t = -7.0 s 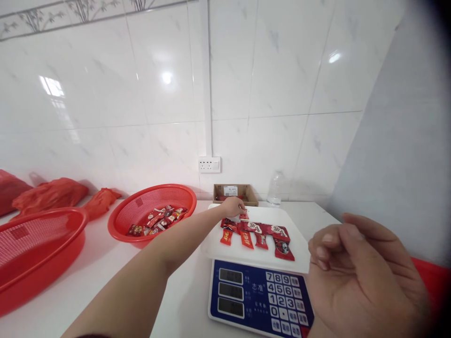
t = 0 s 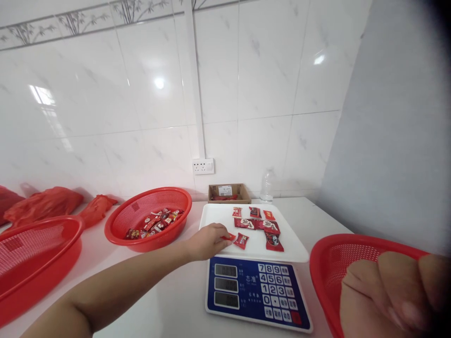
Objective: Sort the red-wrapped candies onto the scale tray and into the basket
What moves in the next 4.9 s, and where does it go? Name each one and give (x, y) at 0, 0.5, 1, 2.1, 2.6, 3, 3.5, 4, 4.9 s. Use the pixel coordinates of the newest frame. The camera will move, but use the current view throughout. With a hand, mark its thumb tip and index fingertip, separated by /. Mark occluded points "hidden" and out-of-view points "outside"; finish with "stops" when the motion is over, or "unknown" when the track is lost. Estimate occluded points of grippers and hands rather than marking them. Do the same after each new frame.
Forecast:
large dark red candy packet: (245, 223) (243, 225) (234, 224) (167, 228) (155, 225) (159, 224) (162, 225) stops
small red candy: (241, 241) (241, 241) (241, 241) (241, 241) (241, 241) (236, 241) (244, 231) (230, 232) (230, 232)
small dark red candy: (255, 212) (255, 212) (255, 212) (255, 212) (255, 212) (255, 212) (255, 212) (253, 212) (240, 213)
short orange-red candy: (269, 216) (269, 216) (269, 216) (269, 216) (269, 216) (269, 216) (269, 216) (265, 216) (256, 216)
red and black candy packet: (274, 242) (274, 242) (274, 242) (266, 235) (234, 222) (229, 220) stops
left hand: (231, 242)/(233, 242) (242, 229)/(243, 234) (232, 231)/(232, 222) (174, 216)/(178, 208) (165, 213)/(165, 208) (166, 213)/(168, 204) (171, 215)/(170, 210) stops

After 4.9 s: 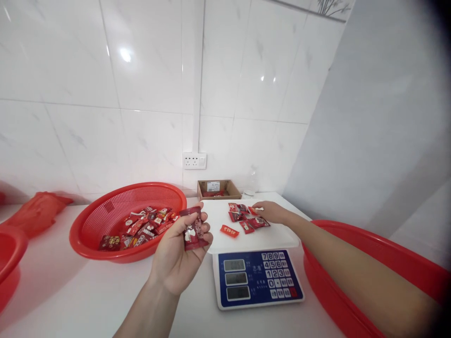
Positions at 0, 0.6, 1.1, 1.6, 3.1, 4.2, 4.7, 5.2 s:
large dark red candy packet: (194, 229) (196, 231) (200, 231) (210, 238) (191, 234) stops
long orange-red candy: (229, 231) (229, 231) (231, 217) (217, 236) (196, 233) stops
left hand: (197, 216)/(196, 211) (200, 218)/(199, 212) (205, 219)/(204, 211) (214, 219)/(218, 216) (197, 214)/(201, 208) stops
right hand: (256, 210)/(251, 210) (242, 225)/(241, 224) (233, 217)/(227, 218) (227, 225)/(226, 224) (245, 220)/(235, 216) (247, 209)/(239, 210) (247, 206)/(237, 205) (264, 218)/(253, 217)

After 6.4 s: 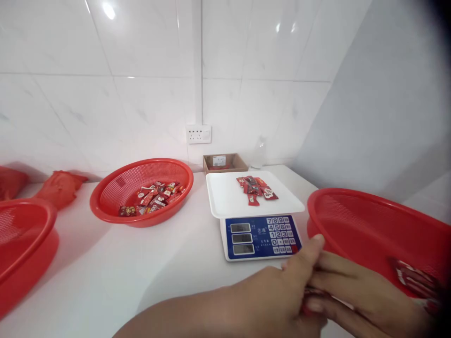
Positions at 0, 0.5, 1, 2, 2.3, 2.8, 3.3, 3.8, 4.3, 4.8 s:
large dark red candy packet: (310, 296) (318, 293) (310, 295) (248, 184) (236, 181) (235, 187) stops
long orange-red candy: hidden hidden hidden (215, 198) (205, 204) (207, 203) (251, 230) (223, 195) (226, 197) (227, 199)
small red candy: (253, 199) (253, 199) (253, 199) (253, 199) (253, 199) (253, 199) (250, 206) (254, 199) (255, 200) (228, 188)
left hand: (328, 322)/(312, 238) (307, 306)/(338, 265) outside/(338, 325) (232, 188)/(232, 187) (212, 188)/(208, 173) (210, 183)/(209, 171) (255, 204)/(260, 200) (216, 178)/(223, 191) (218, 179)/(226, 195) (224, 184)/(224, 181)

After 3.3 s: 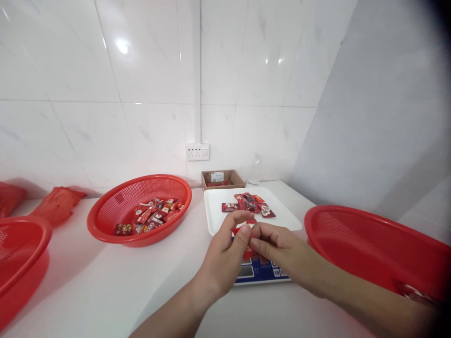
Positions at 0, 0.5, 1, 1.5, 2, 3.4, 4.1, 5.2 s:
long orange-red candy: (247, 252) (219, 215) (221, 218) (223, 219) (212, 223) (208, 231) (208, 230) (209, 236)
small red candy: (244, 228) (251, 218) (252, 219) (223, 209) (218, 211) (214, 220) (212, 220) (213, 225)
red and white candy packet: (266, 210) (266, 210) (266, 210) (266, 210) (266, 210) (254, 220) (265, 207) hidden
left hand: (250, 224)/(254, 221) (212, 200)/(219, 211) (214, 201)/(221, 215) (220, 204)/(221, 201) (212, 199)/(213, 205) (207, 202)/(210, 207) stops
right hand: (244, 239)/(248, 251) (252, 218)/(246, 216) (259, 223)/(255, 226) (248, 207)/(250, 202) (256, 191)/(254, 191) (248, 214)/(250, 215) (249, 196)/(250, 195) (233, 213)/(224, 209)

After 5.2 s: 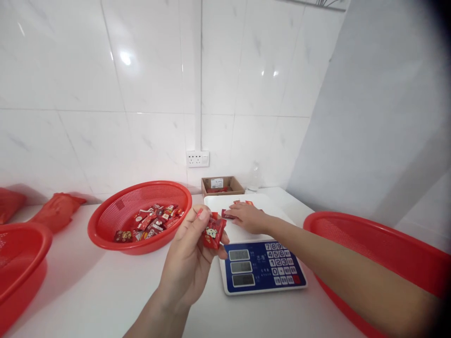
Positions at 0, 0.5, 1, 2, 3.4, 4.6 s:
large dark red candy packet: (229, 214) (233, 219) (237, 224) (237, 224) (241, 229) (237, 227)
small red candy: (214, 230) (214, 230) (217, 228) (222, 236) (224, 237) (217, 235)
red and white candy packet: hidden hidden hidden (264, 214) hidden (267, 224)
left hand: (209, 209)/(211, 214) (209, 210)/(210, 215) (215, 209)/(215, 218) (218, 214)/(217, 220) (220, 216)/(220, 222) (214, 213)/(213, 218)
right hand: (233, 220)/(224, 215) (229, 226)/(233, 218) (250, 213)/(251, 216) (263, 221)/(261, 212) (241, 239)/(235, 232) (237, 202)/(237, 201)

